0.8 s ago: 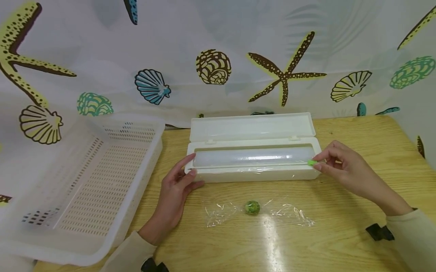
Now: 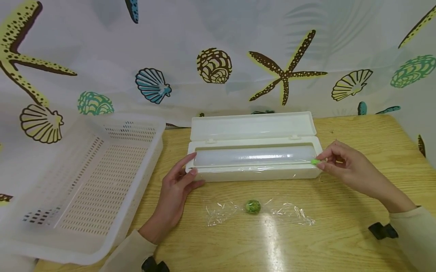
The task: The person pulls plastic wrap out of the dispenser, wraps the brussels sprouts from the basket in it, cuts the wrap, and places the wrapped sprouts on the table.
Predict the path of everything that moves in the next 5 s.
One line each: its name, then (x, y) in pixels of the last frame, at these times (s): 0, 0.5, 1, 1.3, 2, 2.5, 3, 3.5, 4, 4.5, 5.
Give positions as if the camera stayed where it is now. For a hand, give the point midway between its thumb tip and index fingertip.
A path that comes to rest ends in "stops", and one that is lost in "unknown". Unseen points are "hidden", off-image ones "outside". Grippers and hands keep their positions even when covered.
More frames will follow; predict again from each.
left hand: (187, 159) (187, 158) (185, 158) (179, 160) (191, 185) (219, 200) (232, 202) (238, 199) (240, 198) (238, 199) (239, 205)
right hand: (298, 162) (302, 161) (300, 160) (301, 159) (295, 177) (261, 192) (245, 199) (242, 198) (239, 198) (236, 200) (237, 203)

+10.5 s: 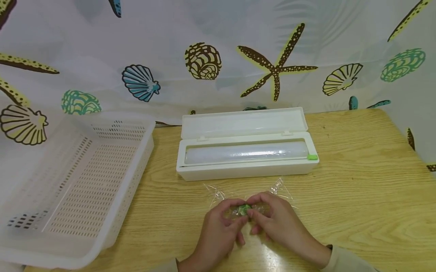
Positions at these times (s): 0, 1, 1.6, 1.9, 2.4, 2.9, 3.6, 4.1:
left hand: (234, 202) (233, 198) (233, 203) (234, 201) (234, 197) (224, 204) (228, 210) (238, 216)

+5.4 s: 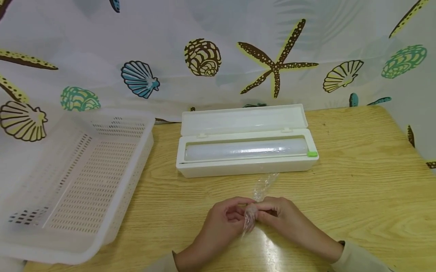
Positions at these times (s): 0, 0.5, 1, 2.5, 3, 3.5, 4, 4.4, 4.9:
sheet of clear plastic wrap: (252, 207) (250, 206) (251, 204) (253, 203) (252, 202) (252, 201) (250, 200) (249, 199) (246, 199)
left hand: (241, 204) (241, 202) (241, 200) (237, 201) (234, 199) stops

